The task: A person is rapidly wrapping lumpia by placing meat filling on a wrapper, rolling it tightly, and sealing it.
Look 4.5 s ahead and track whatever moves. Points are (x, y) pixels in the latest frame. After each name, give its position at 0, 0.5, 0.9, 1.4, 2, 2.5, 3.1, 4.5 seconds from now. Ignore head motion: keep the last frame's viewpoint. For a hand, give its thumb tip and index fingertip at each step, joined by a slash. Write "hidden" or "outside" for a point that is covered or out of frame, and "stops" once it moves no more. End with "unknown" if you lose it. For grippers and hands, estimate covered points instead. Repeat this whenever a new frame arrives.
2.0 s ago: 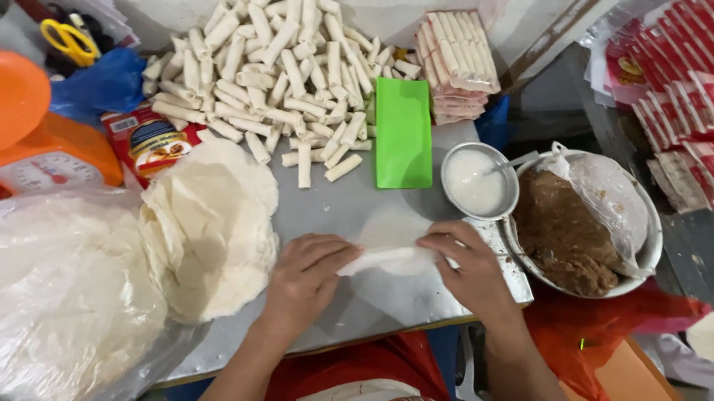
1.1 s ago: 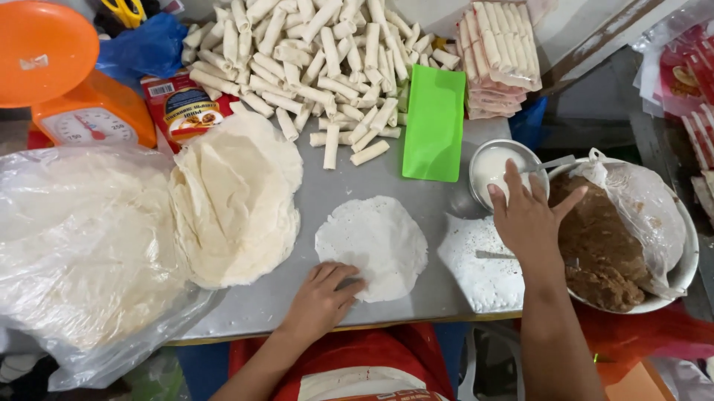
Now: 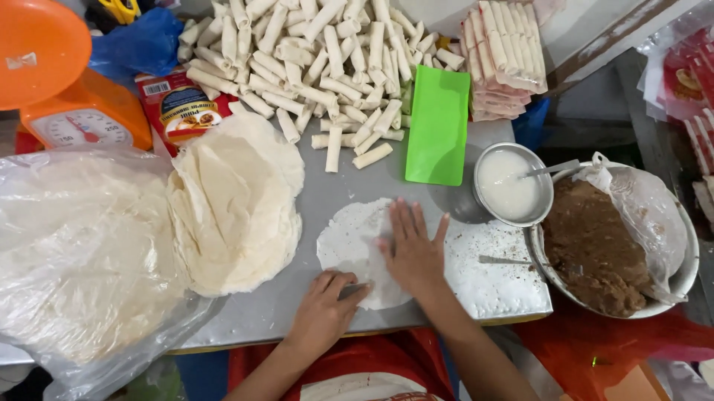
round lumpia wrapper: (366, 251) (366, 251) (366, 251) (366, 251) (366, 251) (366, 251) (366, 251) (384, 240)
metal fork: (509, 261) (509, 261) (509, 261) (509, 261) hidden hidden (599, 241) hidden
left hand: (352, 299)/(368, 286) (350, 301)/(368, 287) (349, 302)/(366, 288) (350, 302)/(367, 290) (359, 305)/(369, 288) (356, 302)/(370, 288) (354, 305)/(368, 289) (370, 250)/(371, 250)
right hand: (377, 238)/(393, 201) (500, 204)/(527, 184) (386, 241)/(402, 208) (369, 244)/(371, 210) (572, 294)/(566, 296) (603, 252)/(614, 223) (638, 270)/(629, 251) (606, 277)/(617, 281)

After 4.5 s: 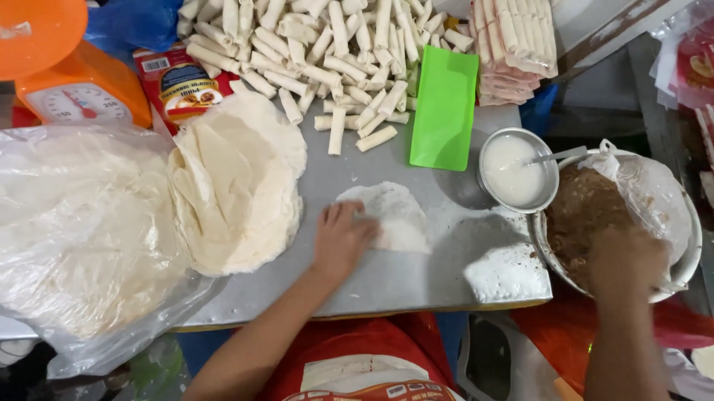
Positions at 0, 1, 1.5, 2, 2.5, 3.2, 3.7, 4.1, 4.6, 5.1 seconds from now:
round lumpia wrapper: (387, 221) (376, 219) (378, 230) (373, 231) (375, 228) (373, 215) (375, 202) (353, 237) hidden hidden
round lumpia wrapper: hidden hidden hidden hidden hidden hidden hidden hidden (373, 286) (372, 212)
left hand: (373, 231)/(373, 231) (335, 247)/(343, 234) (332, 253)/(341, 254) (357, 275)/(371, 251) (371, 258)/(369, 248) (372, 222)/(372, 220) (366, 206)/(372, 202) (261, 190)/(230, 167) (349, 277)/(369, 278) (360, 233)/(364, 210)
right hand: (607, 262)/(619, 266) (402, 262)/(393, 240) (427, 279)/(406, 245) (381, 274)/(378, 249) (375, 261)/(372, 244) (380, 224)/(376, 216) (380, 212)/(377, 194) (387, 250)/(378, 230) (379, 291)/(383, 275) (485, 185)/(508, 158)

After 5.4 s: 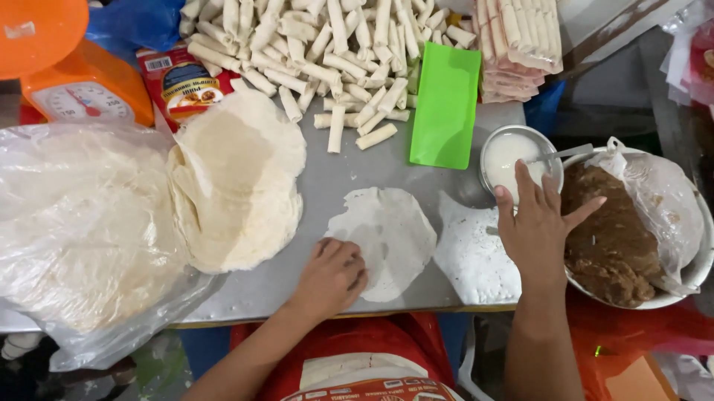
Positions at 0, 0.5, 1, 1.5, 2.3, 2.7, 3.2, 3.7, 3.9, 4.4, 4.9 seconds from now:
round lumpia wrapper: (383, 242) (378, 238) (405, 243) (391, 241) stops
metal fork: (492, 232) (492, 232) (492, 232) (492, 232) hidden hidden hidden (409, 260) (416, 257) (419, 267) (412, 256)
left hand: (365, 270)/(358, 267) (406, 291)/(405, 271) (396, 290)/(393, 276) (376, 299)/(384, 291) (375, 303)/(386, 295) (375, 302)/(386, 295) (373, 303)/(385, 298) stops
right hand: (502, 193)/(520, 165) (504, 186)/(525, 161) (448, 212)/(463, 179) (367, 246)/(369, 208) (557, 275)/(570, 256) (604, 232)/(611, 209) (647, 273)/(631, 256) (461, 285)/(414, 258) (478, 283)/(430, 252) (475, 279)/(434, 266) (463, 281)/(423, 258)

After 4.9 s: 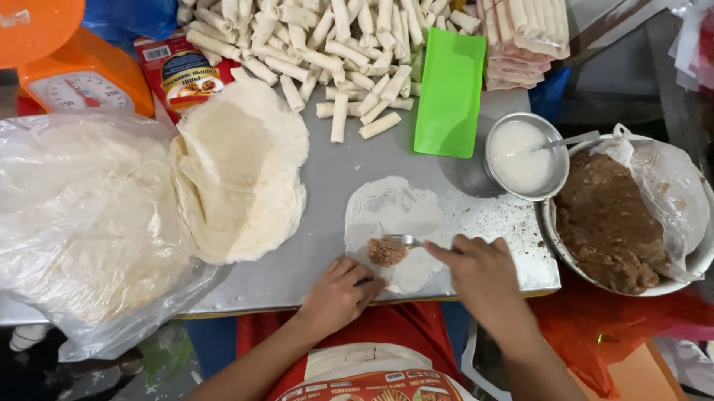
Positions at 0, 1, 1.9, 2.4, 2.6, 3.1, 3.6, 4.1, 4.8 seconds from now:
round lumpia wrapper: (394, 225) (395, 215) (402, 211) (385, 225) (389, 226) (389, 221) (394, 214) (397, 199) (371, 243)
metal fork: (415, 242) (523, 248) stops
left hand: (377, 290)/(383, 282) (379, 252)/(389, 246) (372, 226)/(373, 222) (357, 268)/(377, 250) (361, 261)/(381, 242) (385, 246)/(387, 240) (387, 227)/(381, 223) (385, 197)/(385, 201) (369, 252)/(384, 232)
right hand: (466, 267)/(426, 245) (388, 261)/(391, 248) (440, 241)/(428, 227) (391, 275)/(380, 256) (392, 271)/(390, 247) (395, 248)/(391, 239) (396, 234)/(398, 225) (411, 201)/(404, 197) (393, 237)/(385, 229)

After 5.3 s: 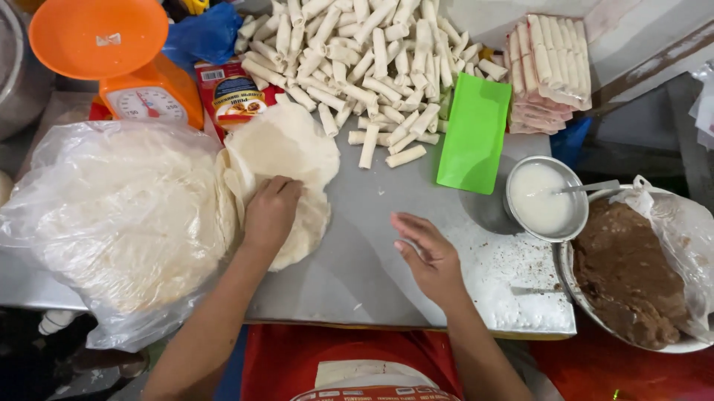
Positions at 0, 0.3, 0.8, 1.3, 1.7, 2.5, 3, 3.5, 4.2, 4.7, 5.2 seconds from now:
round lumpia wrapper: hidden hidden hidden hidden (406, 240) (483, 292) (417, 241) (405, 255) stops
small bunch of lumpia wrappers: (283, 156) (393, 220) (417, 230) (416, 239) (415, 227) (312, 208) (299, 213) stops
left hand: (298, 191)/(298, 186) (406, 289)/(404, 275) (375, 247)/(379, 243) (397, 269)/(378, 241) (369, 249)/(370, 239) (273, 188)/(271, 178) (403, 266)/(405, 245) (392, 282)/(379, 244) (386, 288)/(377, 244) (392, 287)/(380, 244) (380, 300)/(397, 290)
right hand: (395, 244)/(395, 220) (415, 247)/(409, 232) (402, 250)/(405, 225) (390, 260)/(386, 262) (408, 260)/(416, 255) (532, 305)/(531, 287) (484, 226)/(489, 206) (417, 261)/(437, 220) (368, 257)/(376, 220) (406, 244)/(429, 209) (621, 331)/(615, 321)

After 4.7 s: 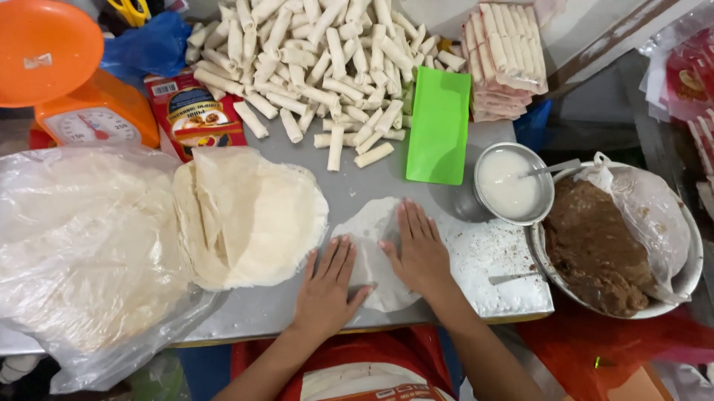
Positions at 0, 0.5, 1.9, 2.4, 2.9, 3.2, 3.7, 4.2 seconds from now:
round lumpia wrapper: (377, 254) (377, 254) (377, 254) (385, 247) (389, 234) (383, 230) (384, 231) (371, 229)
metal fork: (515, 276) hidden (416, 274) (516, 249) (513, 258) stops
left hand: (371, 287)/(355, 245) (361, 302)/(376, 290) (356, 302)/(375, 289) (378, 287)/(382, 283) (373, 269)/(381, 248) (374, 264)/(379, 259) (347, 267)/(350, 252) (330, 251)/(337, 248)
right hand: (382, 242)/(401, 206) (595, 305)/(589, 295) (461, 290)/(423, 270) (579, 267)/(530, 248) (378, 275)/(375, 258) (393, 265)/(384, 259) (404, 268)/(401, 256) (391, 272)/(379, 239)

